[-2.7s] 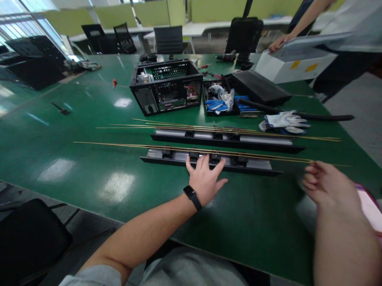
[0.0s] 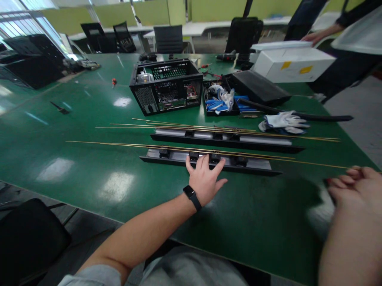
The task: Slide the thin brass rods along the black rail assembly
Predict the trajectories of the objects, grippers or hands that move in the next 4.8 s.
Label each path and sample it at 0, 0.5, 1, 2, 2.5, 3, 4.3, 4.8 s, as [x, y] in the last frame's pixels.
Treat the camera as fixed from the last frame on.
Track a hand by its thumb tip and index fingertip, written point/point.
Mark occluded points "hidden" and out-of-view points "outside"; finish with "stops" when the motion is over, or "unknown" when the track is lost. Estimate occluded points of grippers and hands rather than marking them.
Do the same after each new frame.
thin brass rod: hidden hidden [190, 150] [200, 151] [207, 151] [214, 152] [201, 151] [239, 156]

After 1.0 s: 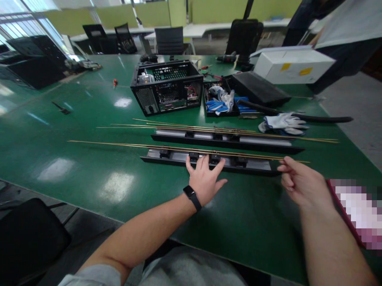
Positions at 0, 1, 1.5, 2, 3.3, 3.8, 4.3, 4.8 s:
thin brass rod: [190, 150] [200, 151] [208, 152] [214, 153] [201, 151] [239, 156] [210, 152] [178, 149]
right hand: [283, 155]/[285, 162] [296, 161]/[298, 162] unknown

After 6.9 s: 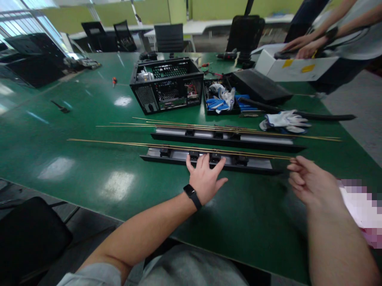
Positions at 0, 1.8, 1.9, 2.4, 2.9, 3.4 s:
thin brass rod: [192, 149] [220, 153] [207, 152] [185, 148] [179, 148] [177, 148]
right hand: [292, 156]/[294, 161] [330, 167]/[333, 166] [316, 165]/[318, 164] [289, 160]/[289, 161] [281, 159]/[283, 162] [280, 161]/[281, 163]

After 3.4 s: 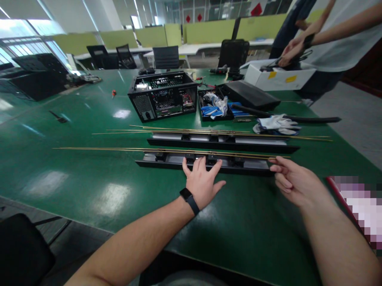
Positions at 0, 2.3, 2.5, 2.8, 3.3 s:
thin brass rod: [173, 151] hidden [220, 157] [189, 152] [170, 150]

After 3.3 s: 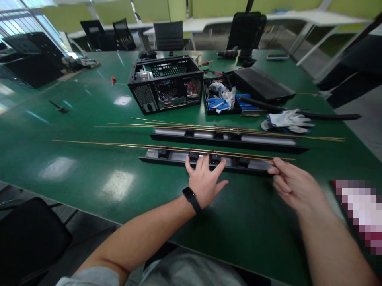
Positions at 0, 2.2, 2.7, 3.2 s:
thin brass rod: [173, 149] hidden [235, 155] [231, 155]

